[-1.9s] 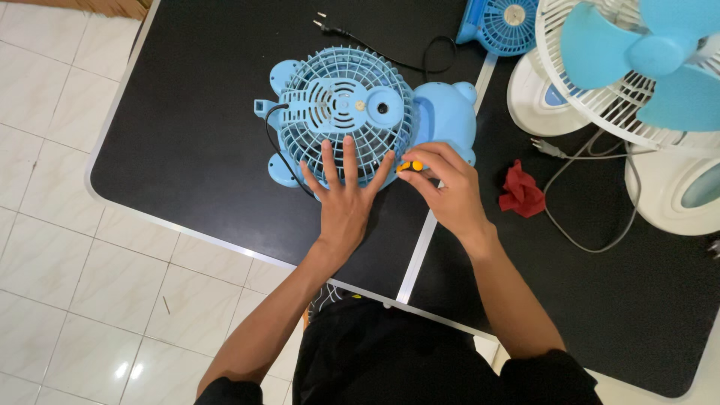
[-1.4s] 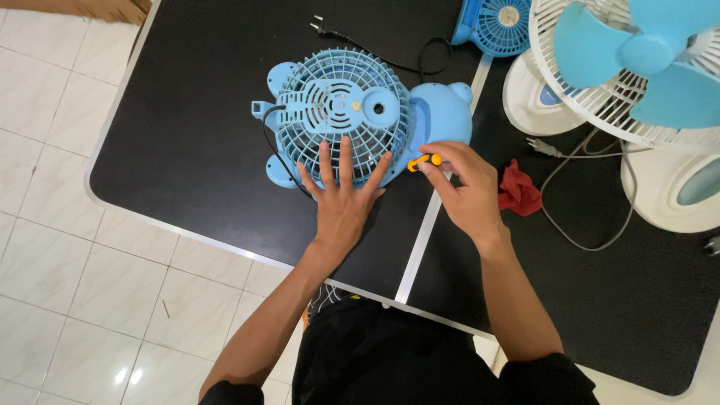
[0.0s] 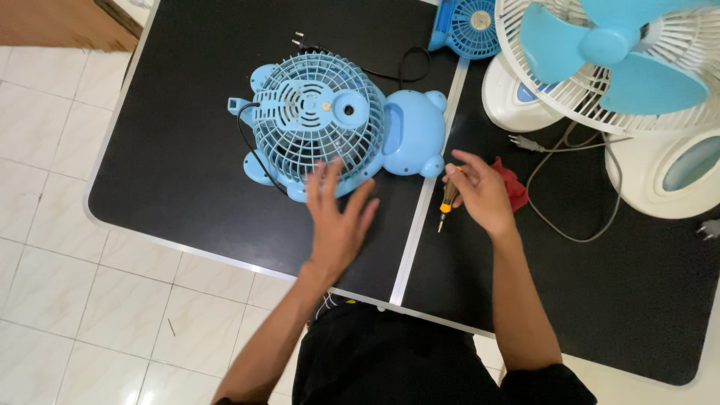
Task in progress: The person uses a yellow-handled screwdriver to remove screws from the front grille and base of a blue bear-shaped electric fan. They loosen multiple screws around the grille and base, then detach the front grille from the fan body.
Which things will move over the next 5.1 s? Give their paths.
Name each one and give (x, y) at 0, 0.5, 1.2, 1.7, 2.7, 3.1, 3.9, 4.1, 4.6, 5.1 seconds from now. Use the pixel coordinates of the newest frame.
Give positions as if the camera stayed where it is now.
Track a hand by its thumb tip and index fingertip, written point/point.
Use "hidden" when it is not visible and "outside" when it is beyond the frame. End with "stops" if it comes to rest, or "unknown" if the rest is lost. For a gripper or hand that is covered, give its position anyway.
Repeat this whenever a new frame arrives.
yellow and black screwdriver: (449, 197) (440, 197) (443, 185) (421, 171) (402, 172) (411, 168) stops
left hand: (374, 203)/(368, 181) (395, 196)/(395, 183) (389, 196)/(391, 187) (395, 207)/(381, 176) (397, 206)/(378, 168) stops
right hand: (449, 169)/(451, 154) (437, 176)/(444, 161) (448, 172)/(451, 162) (426, 174)/(427, 155) (395, 178)/(400, 164) (399, 173)/(405, 161) (411, 172)/(403, 155) (407, 169)/(403, 159) stops

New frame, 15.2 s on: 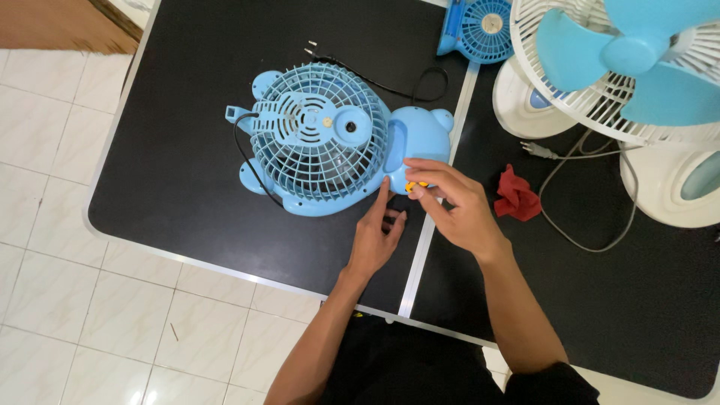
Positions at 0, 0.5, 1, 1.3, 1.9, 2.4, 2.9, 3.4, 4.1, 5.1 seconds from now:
yellow and black screwdriver: (415, 186) (414, 184) (416, 185) (416, 185) (416, 186) (418, 185) (418, 188) (421, 184) (476, 152) (458, 170)
left hand: (404, 217)/(383, 177) (403, 217)/(383, 177) (404, 218)/(382, 177) (404, 217)/(383, 176) (404, 217)/(383, 176) (404, 217)/(382, 176) (404, 217)/(383, 177) (405, 217)/(382, 176) (403, 215)/(381, 175) (394, 218)/(345, 182)
right hand: (419, 191)/(412, 178) (420, 191)/(411, 173) (417, 193)/(411, 173) (415, 188)/(417, 173) (410, 191)/(413, 174) (409, 191)/(417, 177) (414, 192)/(414, 178) (411, 190)/(422, 172) (465, 148)/(462, 147) (426, 151)/(456, 126)

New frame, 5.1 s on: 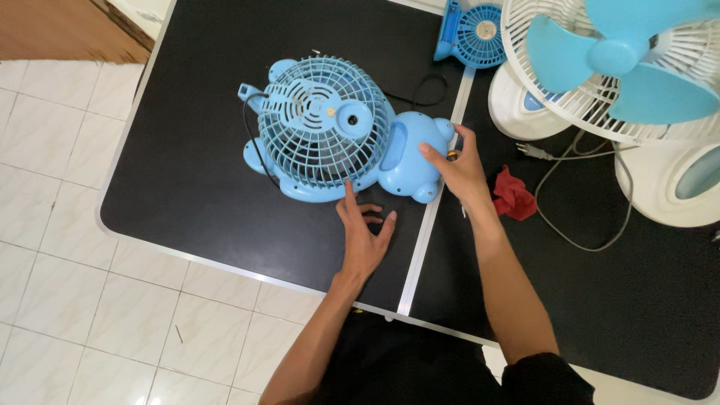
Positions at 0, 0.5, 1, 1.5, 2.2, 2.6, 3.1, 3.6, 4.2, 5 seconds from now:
blue bear-shaped electric fan: (343, 132) (357, 116) (356, 116) (355, 116) (354, 115) (354, 116) (354, 116) (356, 117) (354, 112) (347, 113)
yellow and black screwdriver: (456, 169) (447, 207) (445, 207) (446, 206) (442, 210) (442, 208) (443, 208) (440, 208) (468, 201) hidden
left hand: (393, 216)/(345, 180) (376, 196)/(335, 163) (393, 191)/(395, 186) (363, 174)/(375, 168) (370, 175)/(373, 185) (402, 191)/(391, 164) (410, 189)/(393, 154) (411, 192)/(396, 152) (384, 190)/(376, 199) (411, 212)/(365, 155)
right hand: (423, 150)/(453, 126) (425, 166)/(453, 161) (429, 159)/(429, 162) (429, 169)/(427, 169) (434, 167)/(425, 169) (429, 173)/(427, 172) (426, 173)/(422, 172) (423, 171)/(421, 170) (447, 179)/(459, 157) (424, 192)/(388, 156)

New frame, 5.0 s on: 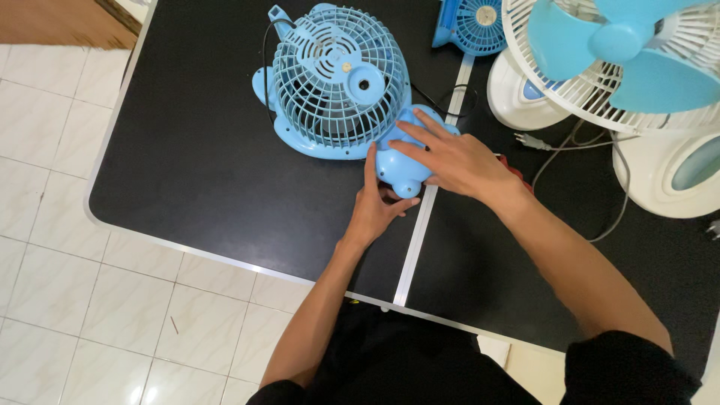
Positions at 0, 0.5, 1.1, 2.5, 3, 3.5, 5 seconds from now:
yellow and black screwdriver: hidden hidden hidden (439, 174) (432, 181) (428, 185) (419, 181)
right hand: (429, 181)/(394, 143) (426, 182)/(396, 144) (424, 187)/(398, 143) (437, 176)/(439, 159) (429, 187)/(428, 166) (421, 190)/(420, 174) (425, 187)/(415, 165)

